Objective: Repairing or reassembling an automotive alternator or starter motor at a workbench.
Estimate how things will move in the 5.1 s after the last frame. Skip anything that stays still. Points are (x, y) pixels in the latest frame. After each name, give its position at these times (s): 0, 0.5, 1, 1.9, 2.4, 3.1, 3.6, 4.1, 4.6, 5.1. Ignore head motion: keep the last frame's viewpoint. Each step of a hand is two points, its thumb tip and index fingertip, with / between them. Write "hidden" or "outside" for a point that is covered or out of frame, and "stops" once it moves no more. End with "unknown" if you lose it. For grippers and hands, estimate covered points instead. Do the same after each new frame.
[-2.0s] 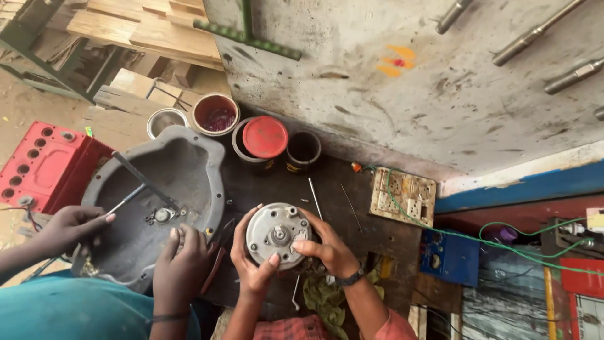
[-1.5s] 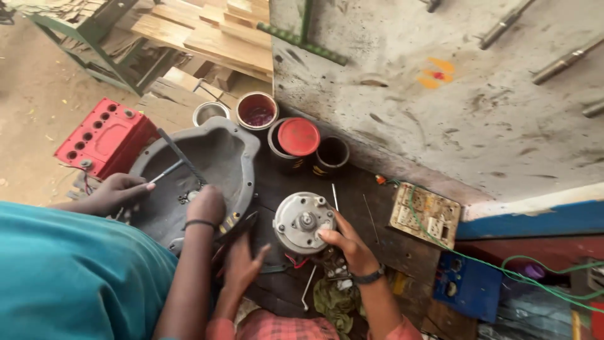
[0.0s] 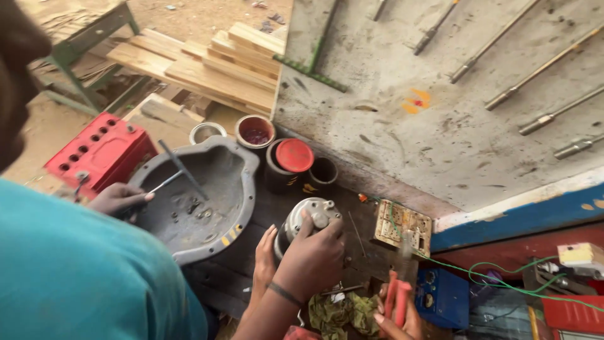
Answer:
red-handled pliers: hidden (369, 265) (369, 267) (363, 271) (368, 270) (358, 272) (358, 268) (359, 266) (337, 254) (321, 258)
left hand: (317, 237)/(316, 226) (308, 255)/(287, 205) (310, 260)/(293, 202) (304, 264)/(291, 205) (292, 259)/(281, 214) (278, 254)/(276, 216) (284, 248)/(253, 214) (286, 246)/(245, 220) (281, 251)/(245, 222) (298, 263)/(278, 215)

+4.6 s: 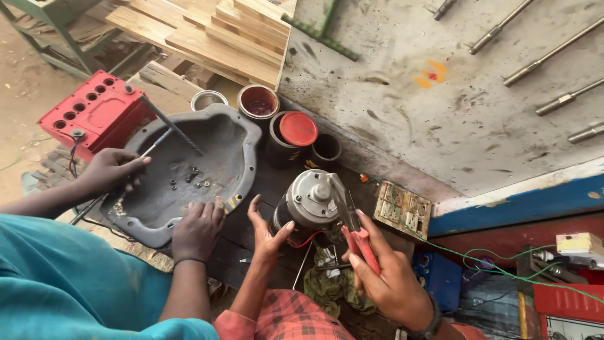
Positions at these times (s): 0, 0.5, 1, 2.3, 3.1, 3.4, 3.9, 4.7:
red-handled pliers: (352, 227) (334, 228) (334, 233) (370, 241) (359, 161) (340, 158) (334, 171) (332, 160)
left hand: (295, 223)/(258, 194) (314, 234)/(293, 186) (313, 231)/(292, 186) (321, 235)/(303, 179) (318, 232)/(298, 179) stops
right hand: (352, 261)/(355, 212) (341, 259)/(339, 222) (334, 255)/(335, 229) (366, 267)/(366, 242) (359, 169)/(350, 158) (351, 160)/(345, 159) (347, 162)/(345, 160) (347, 165)/(344, 161)

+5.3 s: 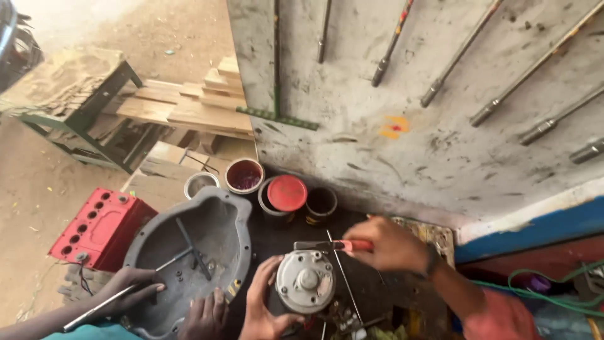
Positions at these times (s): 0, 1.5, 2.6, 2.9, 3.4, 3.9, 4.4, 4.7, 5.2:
red-handled pliers: (340, 246) (329, 318) (333, 337) (410, 303) (394, 286) (396, 283) stops
left hand: (304, 312)/(278, 255) (302, 312)/(290, 243) (297, 309)/(293, 239) (326, 316)/(322, 241) (318, 305)/(310, 240) (236, 262)/(236, 254) (186, 283)/(173, 271) (189, 267)/(175, 259) (186, 271)/(185, 269)
right hand: (345, 253)/(346, 247) (351, 336)/(347, 313) outside/(354, 333) (409, 329)/(405, 309) (405, 307)/(407, 284) (391, 273)/(393, 268) (395, 279)/(395, 273) (382, 286)/(380, 280) (363, 284)/(361, 277)

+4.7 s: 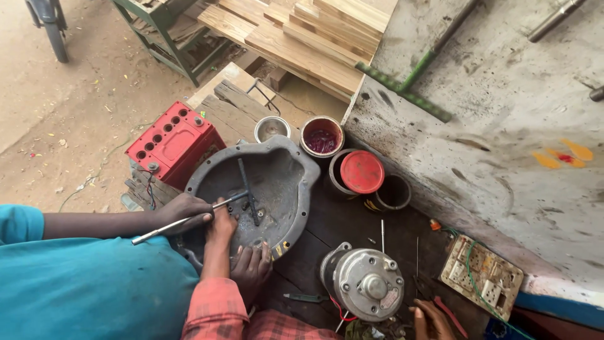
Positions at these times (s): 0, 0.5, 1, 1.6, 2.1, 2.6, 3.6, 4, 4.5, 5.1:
small metal nut: hidden hidden hidden hidden hidden hidden (359, 306) (355, 291) stops
left hand: (235, 215)/(225, 203) (231, 217)/(230, 214) (266, 195)/(267, 189) (265, 192)/(265, 195) (319, 201)/(317, 200) outside (363, 319)/(359, 302) (356, 299)/(351, 287) (355, 292)/(352, 281) (355, 294)/(357, 282)
right hand: (419, 309)/(418, 301) (407, 305)/(407, 297) (412, 309)/(413, 303) (409, 315)/(413, 308) (449, 332)/(449, 316) outside/(408, 331) (406, 288)/(412, 278) (401, 290)/(405, 277) (404, 288)/(412, 277) (407, 284)/(419, 277)

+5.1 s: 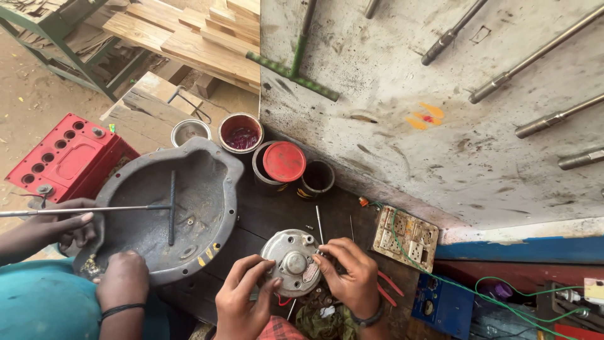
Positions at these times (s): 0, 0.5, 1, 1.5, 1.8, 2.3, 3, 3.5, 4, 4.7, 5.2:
left hand: (271, 275)/(270, 262) (275, 273)/(271, 265) (279, 276)/(279, 261) (285, 278)/(277, 265) (282, 278)/(275, 264) (244, 263)/(246, 253) (186, 241)/(181, 234) (261, 265)/(264, 258) (281, 268)/(280, 259) (179, 322)/(185, 327) (256, 256)/(256, 252)
right hand: (317, 254)/(326, 245) (319, 257)/(321, 249) (321, 258)/(325, 246) (328, 256)/(325, 250) (328, 257)/(325, 249) (350, 270)/(343, 259) (347, 289)/(347, 287) (350, 288)/(352, 287) (350, 302)/(349, 303) (296, 279)/(297, 248) (298, 276)/(302, 245)

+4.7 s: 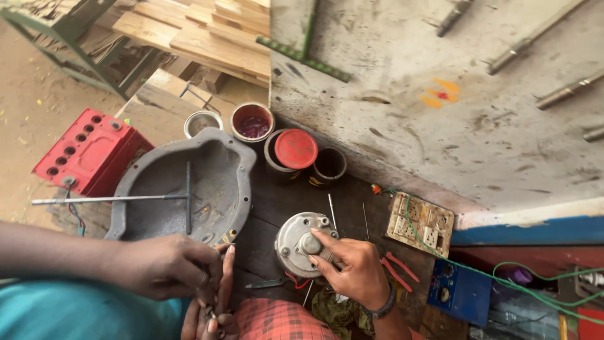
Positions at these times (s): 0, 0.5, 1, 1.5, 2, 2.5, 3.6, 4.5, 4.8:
left hand: (200, 298)/(206, 303) (272, 238)/(273, 235) (237, 246)/(236, 243) (255, 247)/(256, 239) (295, 252)/(282, 242) (293, 251)/(287, 242) (289, 247)/(285, 246) (291, 259)/(288, 244) (293, 257)/(283, 244)
right hand: (313, 260)/(314, 230) (315, 257)/(319, 227) (335, 279)/(341, 259) (367, 305)/(361, 297) (370, 292)/(369, 286) (365, 285)/(364, 276) (342, 250)/(345, 238) (332, 247)/(341, 229) (332, 243)/(337, 231)

